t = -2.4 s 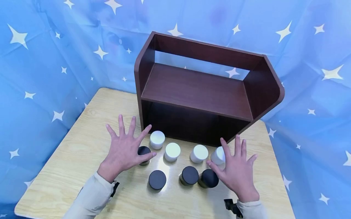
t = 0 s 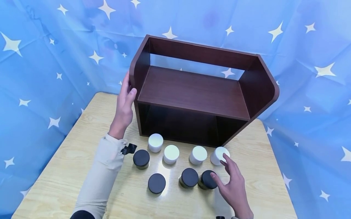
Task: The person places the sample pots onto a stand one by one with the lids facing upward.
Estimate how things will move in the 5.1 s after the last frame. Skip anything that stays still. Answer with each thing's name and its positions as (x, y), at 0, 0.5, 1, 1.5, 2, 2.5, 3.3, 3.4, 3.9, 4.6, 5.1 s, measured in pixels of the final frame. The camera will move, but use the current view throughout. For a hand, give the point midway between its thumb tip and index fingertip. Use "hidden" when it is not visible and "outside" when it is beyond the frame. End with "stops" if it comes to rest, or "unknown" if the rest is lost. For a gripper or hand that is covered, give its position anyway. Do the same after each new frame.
black sample pot: (208, 180) (208, 180) (208, 180) (209, 179) (209, 179) (214, 176) (222, 162) (224, 160) (233, 147) (235, 110) (229, 92)
left hand: (137, 79) (139, 67) (139, 57) stops
right hand: (222, 164) (215, 170) (211, 175) (211, 178) (211, 176) (215, 173) (224, 160) (225, 158) (235, 143) (240, 101) (236, 82)

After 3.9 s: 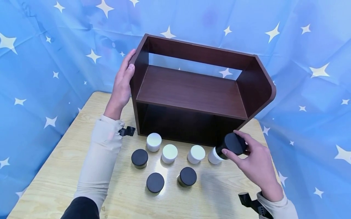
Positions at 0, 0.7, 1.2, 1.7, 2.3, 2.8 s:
black sample pot: (231, 146) (234, 109) (227, 92) (228, 85) (231, 81) (230, 78)
right hand: (233, 142) (238, 101) (234, 82) (236, 75) (239, 71) (239, 69)

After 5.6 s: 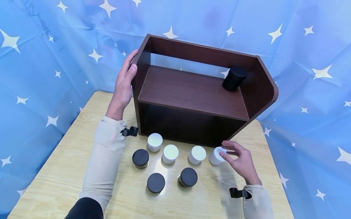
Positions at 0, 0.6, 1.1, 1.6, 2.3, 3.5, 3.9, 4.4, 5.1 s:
white sample pot: (218, 156) (219, 156) (219, 156) (218, 156) (219, 156) (222, 153) (223, 150) (223, 147) (227, 133)
right hand: (226, 148) (225, 151) (222, 152) (221, 153) (222, 153) (225, 151) (226, 148) (226, 144) (231, 132)

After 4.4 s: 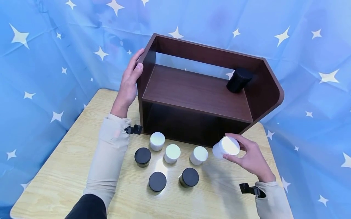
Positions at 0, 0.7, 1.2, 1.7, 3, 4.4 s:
white sample pot: (226, 148) (230, 135) (229, 117) (228, 95) (217, 76) (218, 76)
right hand: (229, 146) (234, 134) (234, 114) (232, 88) (223, 70) (226, 66)

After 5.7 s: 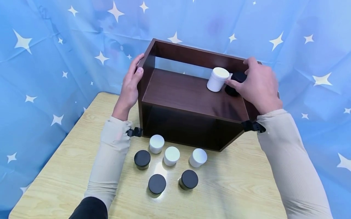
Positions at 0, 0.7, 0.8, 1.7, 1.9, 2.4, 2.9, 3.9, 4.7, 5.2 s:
white sample pot: (198, 158) (198, 158) (198, 158) (198, 158) (198, 158) (198, 158) (199, 157) (199, 157) (200, 156) (204, 151)

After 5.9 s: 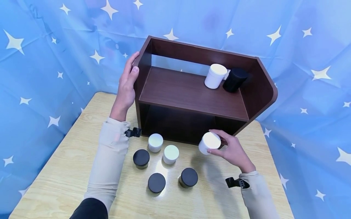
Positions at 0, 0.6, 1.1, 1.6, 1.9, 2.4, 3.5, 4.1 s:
white sample pot: (210, 143) (214, 138) (216, 134) (219, 129) (223, 121) (229, 106) (234, 93) (236, 92)
right hand: (213, 141) (218, 136) (220, 132) (226, 125) (229, 117) (236, 101) (245, 85) (246, 85)

